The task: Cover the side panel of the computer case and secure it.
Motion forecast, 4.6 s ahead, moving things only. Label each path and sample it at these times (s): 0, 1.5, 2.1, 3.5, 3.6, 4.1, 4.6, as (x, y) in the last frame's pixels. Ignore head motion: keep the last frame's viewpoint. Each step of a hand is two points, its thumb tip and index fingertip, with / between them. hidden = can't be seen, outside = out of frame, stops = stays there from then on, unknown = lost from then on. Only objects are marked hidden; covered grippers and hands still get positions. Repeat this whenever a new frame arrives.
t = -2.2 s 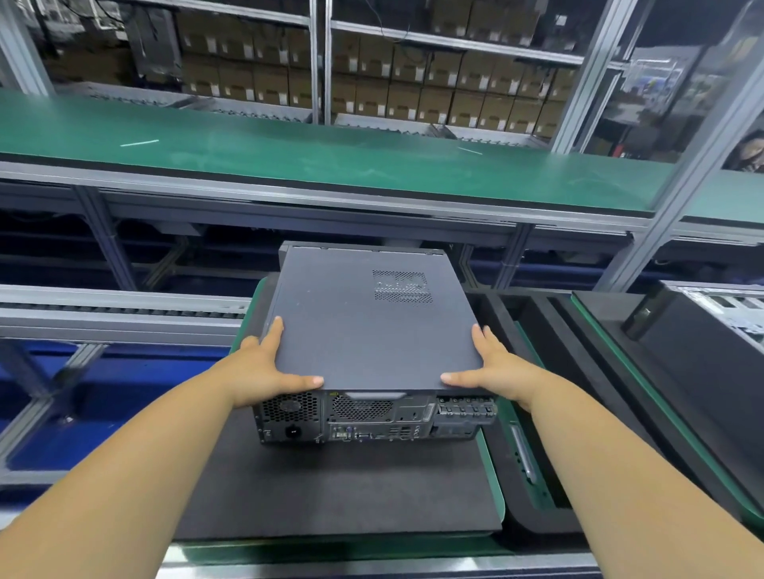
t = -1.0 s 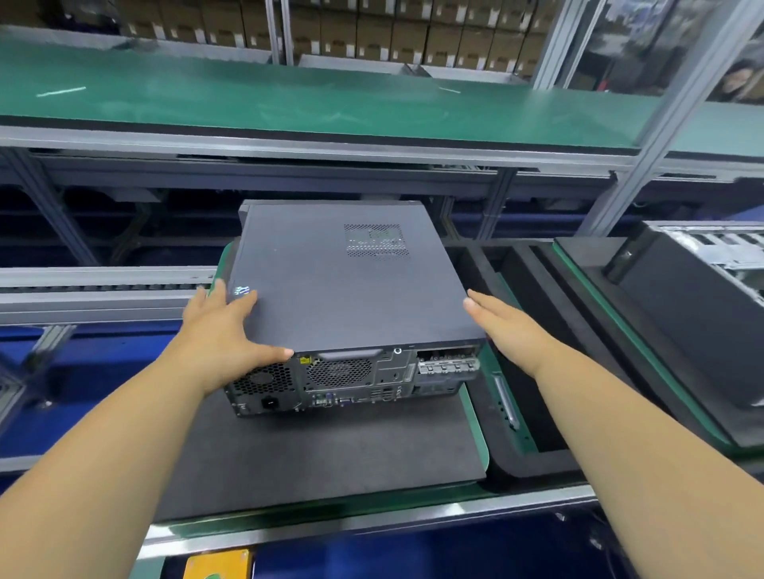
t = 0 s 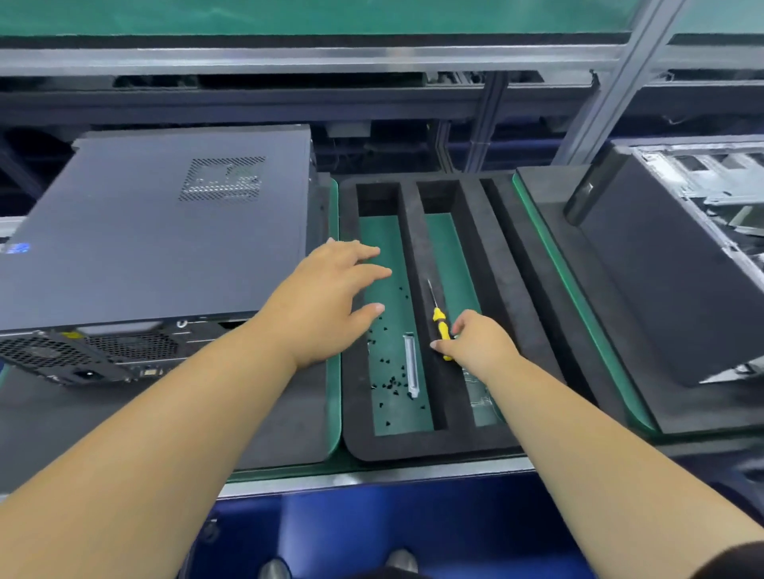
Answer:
yellow and black screwdriver: (441, 322) (430, 298) (376, 253) outside outside outside outside
left hand: (380, 301)/(389, 264) (366, 298)/(371, 275) (236, 292)/(255, 269) outside outside outside outside
right hand: (434, 342)/(458, 341) (435, 269)/(445, 289) (388, 196)/(386, 222) outside outside outside outside

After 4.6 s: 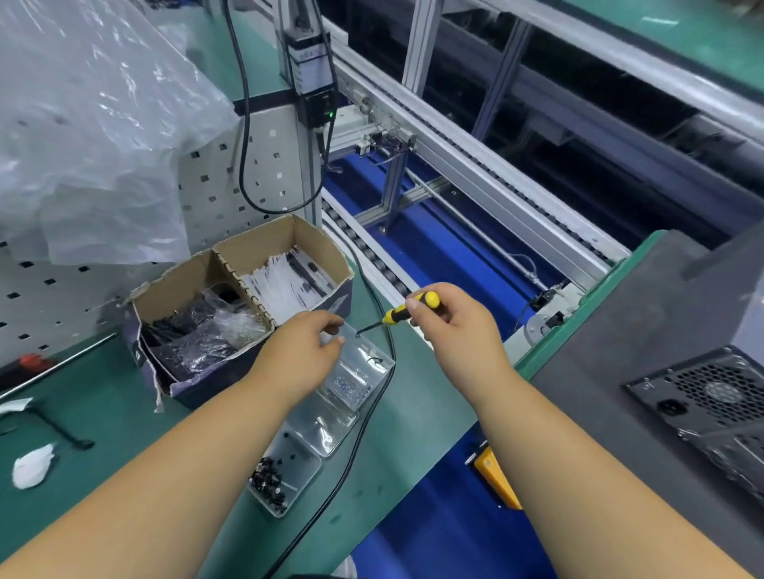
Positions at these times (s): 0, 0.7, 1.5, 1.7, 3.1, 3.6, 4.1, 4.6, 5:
yellow and black screwdriver: (400, 313) (708, 364) outside outside outside outside outside outside outside
small silver screw: (357, 333) (589, 352) outside outside outside outside outside outside outside
left hand: (339, 334)/(343, 319) (545, 340)/(558, 345) outside outside outside outside outside outside outside
right hand: (411, 299)/(412, 307) (750, 354)/(729, 362) outside outside outside outside outside outside outside

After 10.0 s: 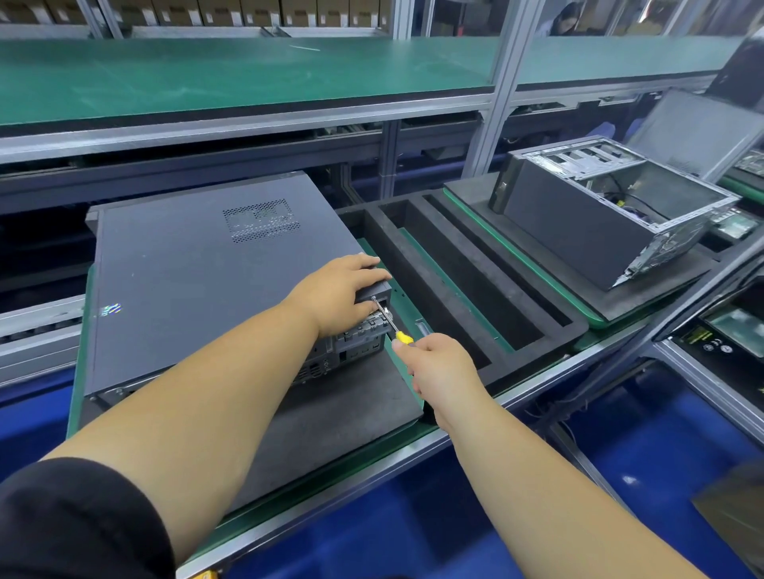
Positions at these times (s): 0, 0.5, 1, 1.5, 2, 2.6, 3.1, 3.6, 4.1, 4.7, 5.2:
yellow and black screwdriver: (403, 338) (406, 341) (390, 334) (185, 420) outside outside outside outside outside (65, 483) (330, 335)
small silver screw: hidden hidden hidden hidden hidden hidden hidden outside outside outside (252, 382)
left hand: (376, 299)/(388, 270) (375, 299)/(390, 269) (335, 307)/(363, 296) (90, 475)/(109, 463) outside outside outside outside outside outside (238, 376)/(248, 373)
right hand: (396, 334)/(409, 364) (400, 332)/(394, 362) (388, 326)/(381, 348) (205, 403)/(201, 408) outside outside outside outside outside (73, 444)/(73, 454) (341, 305)/(337, 318)

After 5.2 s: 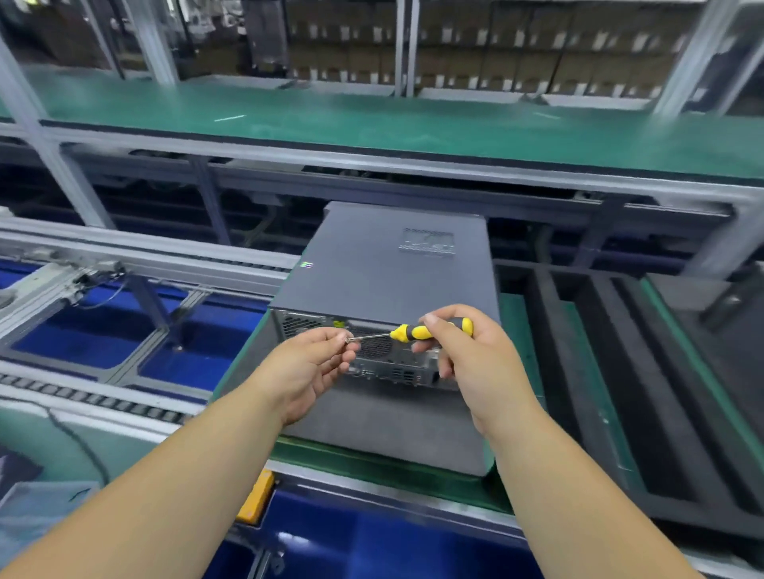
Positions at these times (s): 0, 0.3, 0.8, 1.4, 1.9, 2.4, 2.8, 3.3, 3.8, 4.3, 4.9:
yellow and black screwdriver: (412, 333) (482, 351) (407, 362) (325, 376) (319, 373) (320, 371) (322, 374) (318, 374) (316, 371) (321, 370) (326, 371)
small silver screw: (349, 340) (416, 346) (372, 329) (333, 321) stops
left hand: (346, 336)/(352, 337) (409, 341)/(414, 340) (376, 323)/(381, 330) (339, 324)/(346, 326) stops
right hand: (430, 315)/(423, 324) (503, 338)/(494, 343) (418, 371)/(418, 363) (314, 377)/(322, 369) (308, 374)/(317, 367) (311, 371)/(319, 363) (322, 372)/(314, 372) (314, 372)/(302, 373) (320, 365)/(296, 372) (332, 361)/(297, 372) (329, 354)/(302, 369)

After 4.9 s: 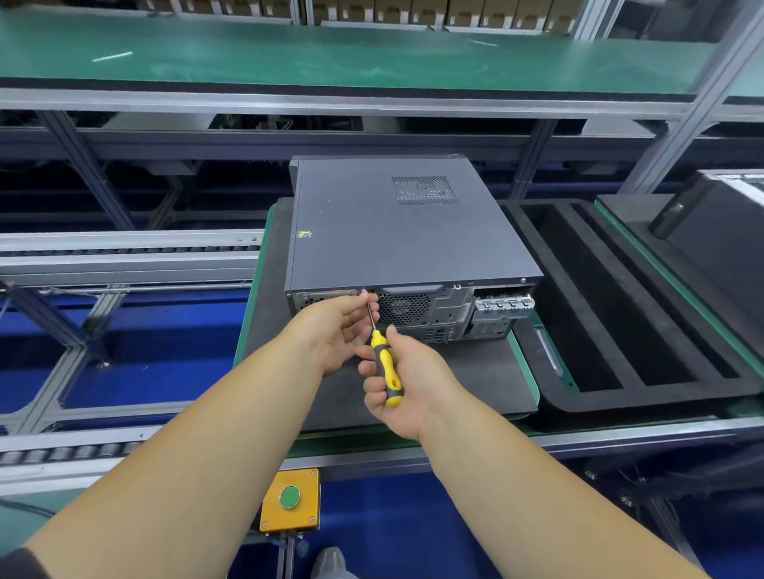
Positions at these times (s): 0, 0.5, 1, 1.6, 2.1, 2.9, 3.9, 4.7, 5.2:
right hand: (379, 331)/(352, 356) (381, 329)/(358, 353) (384, 336)/(354, 356) (361, 332)/(352, 357) (372, 329)/(354, 355) (375, 328)/(344, 355) (373, 331)/(347, 357) stops

